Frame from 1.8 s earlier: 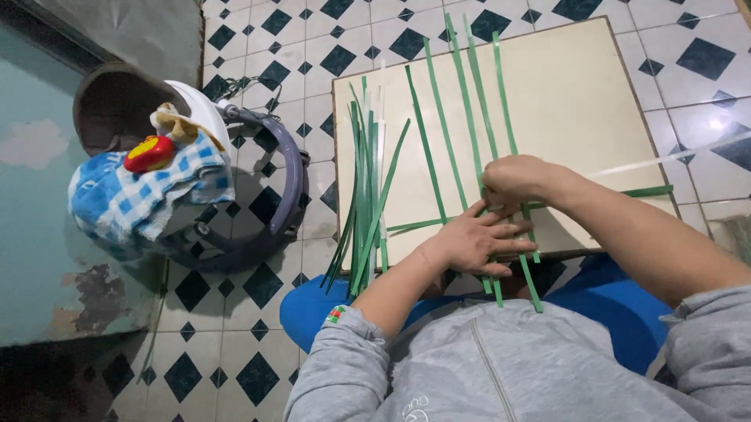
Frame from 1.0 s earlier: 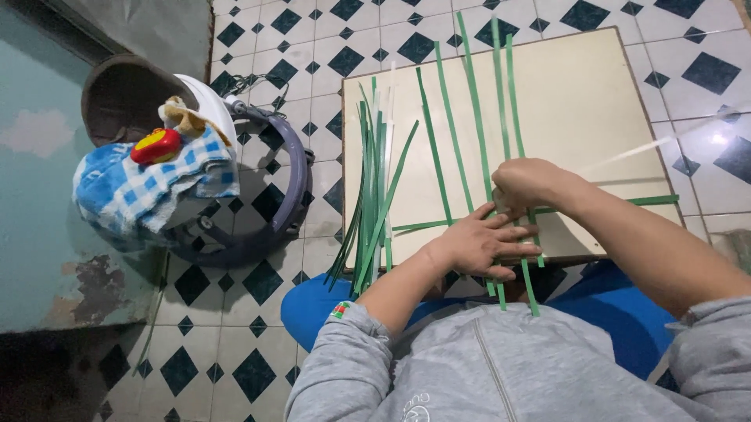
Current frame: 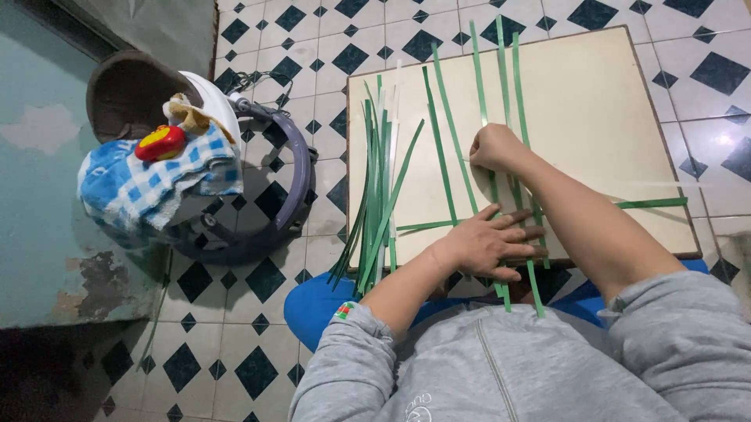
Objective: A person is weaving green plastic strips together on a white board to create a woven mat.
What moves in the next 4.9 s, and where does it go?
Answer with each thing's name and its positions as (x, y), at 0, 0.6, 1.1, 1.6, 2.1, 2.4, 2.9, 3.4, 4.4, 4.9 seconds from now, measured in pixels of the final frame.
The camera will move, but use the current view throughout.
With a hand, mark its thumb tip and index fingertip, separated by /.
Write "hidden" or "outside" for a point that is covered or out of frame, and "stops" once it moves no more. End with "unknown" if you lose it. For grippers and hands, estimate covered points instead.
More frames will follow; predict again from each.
translucent white plastic strip: (593, 176) (589, 172) (577, 169) (528, 143) (510, 152) (504, 174) (505, 207) (518, 210) (511, 214) (508, 212)
left hand: (524, 281)/(540, 250) (518, 282)/(545, 251) (518, 283)/(547, 250) (520, 289)/(546, 253) (521, 281)/(545, 253) (522, 283)/(549, 252) (523, 285)/(504, 257) (522, 280)/(549, 252) stops
right hand: (473, 160)/(473, 159) (471, 173)/(469, 172) (460, 173)/(464, 172) (433, 187)/(430, 185) (498, 147)/(492, 140) (482, 185)/(477, 180) (486, 200)/(481, 215) (546, 195)/(532, 197) (545, 215)/(533, 209) (533, 215)/(531, 208)

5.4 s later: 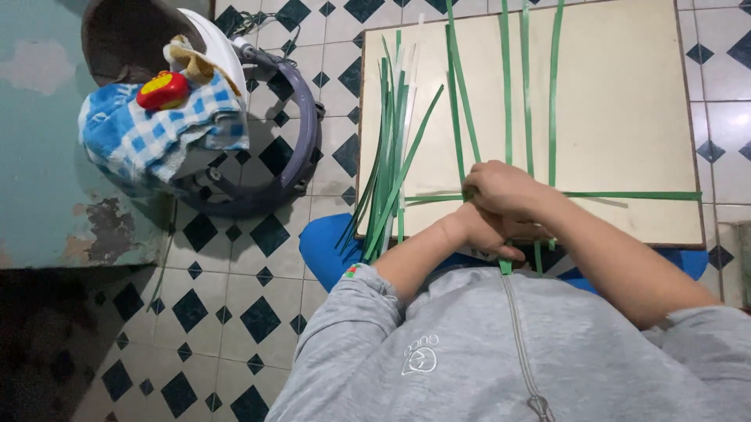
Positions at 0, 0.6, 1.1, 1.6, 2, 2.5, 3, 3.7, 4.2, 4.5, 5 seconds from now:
green plastic strip: (401, 173) (401, 173) (401, 173) (401, 173) (401, 173) (401, 173) (401, 173) (405, 166) (416, 123) (695, 96) (637, 191)
dark green plastic strip: (456, 131) (456, 131) (456, 131) (456, 131) (456, 131) (456, 131) (473, 130) stops
green plastic strip: (474, 141) (474, 141) (471, 131) (471, 135) (482, 130) stops
left hand: (527, 266)/(534, 238) (535, 269)/(548, 246) (524, 262)/(554, 235) (529, 262)/(553, 231) (532, 261)/(557, 233) (542, 268)/(562, 236) (536, 265)/(561, 235) (535, 260)/(535, 232) (525, 253)/(556, 228) stops
right hand: (475, 198)/(468, 195) (445, 185)/(439, 184) (461, 175)/(458, 177) (459, 179)/(455, 174) (482, 173)/(493, 170) (481, 169)/(473, 161) (468, 185)/(471, 182) (405, 177)/(398, 176) (406, 143)/(407, 147) (667, 18)/(662, 21) (595, 189)/(589, 186)

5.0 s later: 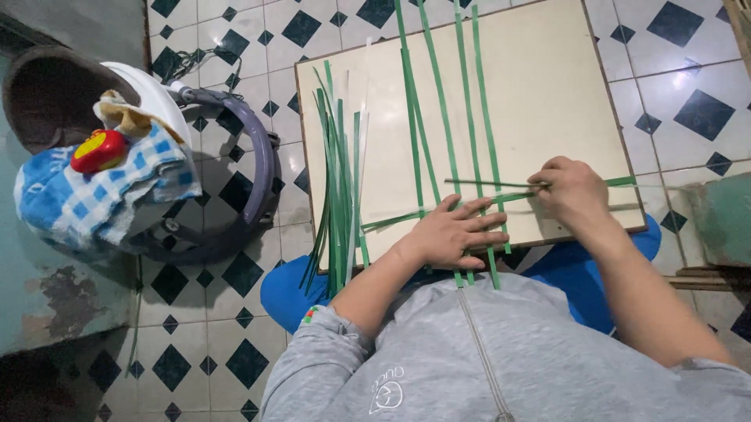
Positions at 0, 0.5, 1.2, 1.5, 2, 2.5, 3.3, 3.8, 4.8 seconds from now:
green plastic strip: (575, 184) (618, 183) (639, 132) (620, 149) (607, 167) (597, 167) (595, 162) (572, 161) (556, 178)
right hand: (537, 188)/(532, 185) (541, 186)/(537, 170) (590, 134)/(576, 137) (560, 161)/(556, 158) (540, 166)/(533, 164) (494, 167)/(483, 163) (495, 170)/(491, 163) (473, 167)/(473, 166) (490, 175)/(486, 171)

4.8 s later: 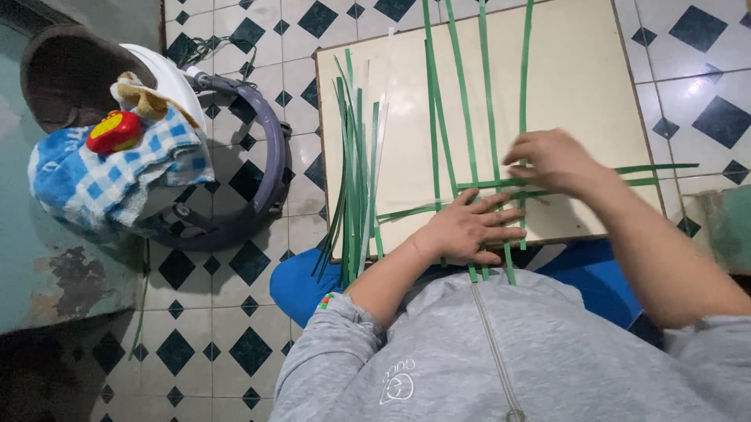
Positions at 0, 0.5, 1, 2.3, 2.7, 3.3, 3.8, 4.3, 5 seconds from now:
green plastic strip: (577, 175) (580, 174) (579, 171) (571, 157) (571, 157) (574, 163) (583, 168) (584, 164) (581, 150)
right hand: (509, 169)/(506, 166) (482, 187)/(479, 182) (478, 167)/(470, 156) (521, 185)/(525, 178) (514, 188)/(517, 181) (553, 164)/(544, 168) (525, 160)/(520, 153) (487, 171)/(474, 164) (531, 173)/(524, 166)

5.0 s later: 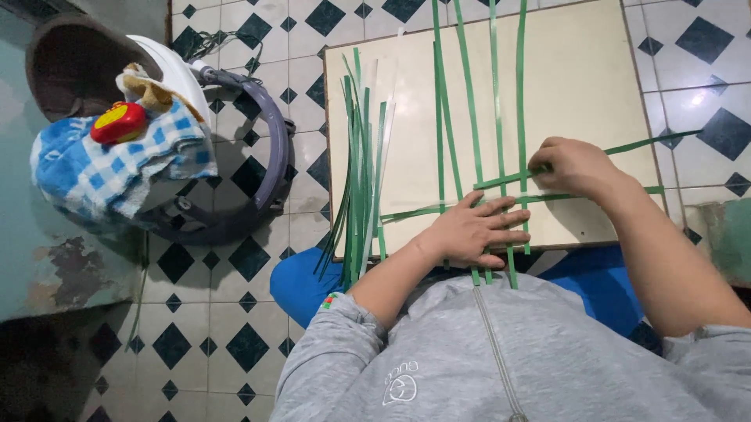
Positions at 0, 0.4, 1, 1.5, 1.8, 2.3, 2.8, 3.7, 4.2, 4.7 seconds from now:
green plastic strip: (589, 156) (592, 165) (592, 164) (591, 165) (591, 191) (591, 191) (586, 189) (572, 180) (544, 166) (543, 168)
left hand: (504, 267)/(530, 236) (503, 265)/(527, 236) (503, 265)/(527, 236) (502, 266)/(527, 237) (504, 267)/(530, 236) (504, 267)/(527, 236) (504, 266)/(526, 235) (504, 269)/(525, 238) (506, 271)/(515, 241) (500, 268)/(527, 237)
right hand: (538, 178)/(531, 170) (540, 183)/(533, 175) (540, 182)/(532, 174) (484, 190)/(481, 183) (492, 157)/(488, 155) (490, 154)/(484, 154) (498, 164)/(497, 159) (470, 179)/(471, 169) (442, 177)/(443, 172) (560, 171)/(559, 170)

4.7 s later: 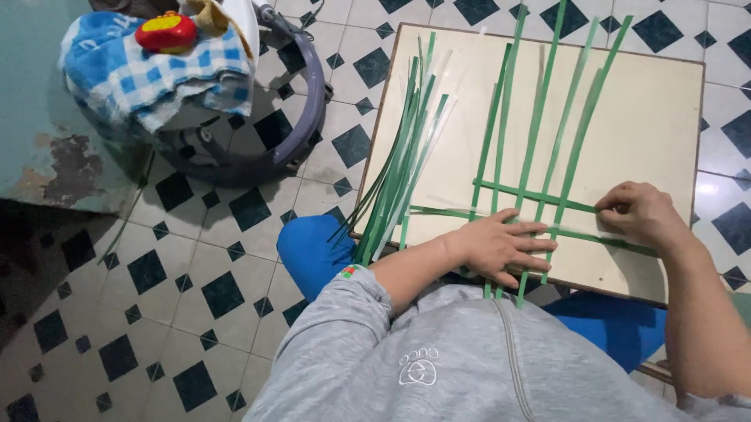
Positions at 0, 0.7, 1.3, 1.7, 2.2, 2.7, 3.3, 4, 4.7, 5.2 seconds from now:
green plastic strip: (583, 207) (555, 203) (540, 202) (540, 210) (538, 209) (538, 215) (540, 215) (543, 213) (533, 215) (528, 214)
green plastic strip: (578, 141) (578, 141) (578, 141) (578, 141) (563, 155) (564, 164) (575, 161) (573, 151) stops
left hand: (516, 290)/(551, 268) (515, 289)/(549, 269) (515, 289)/(551, 265) (522, 297)/(536, 263) (521, 283)/(547, 260) (522, 285)/(551, 263) (525, 286)/(552, 261) (528, 292)/(533, 263) (520, 283)/(552, 261) (516, 286)/(549, 258)
right hand: (599, 215)/(597, 214) (563, 208)/(558, 203) (571, 213)/(562, 200) (511, 199)/(503, 200) (551, 207)/(541, 208) (560, 216)/(549, 208) (555, 212)/(552, 204) (486, 212)/(474, 211) (556, 224)/(556, 216) (516, 181)/(515, 179)

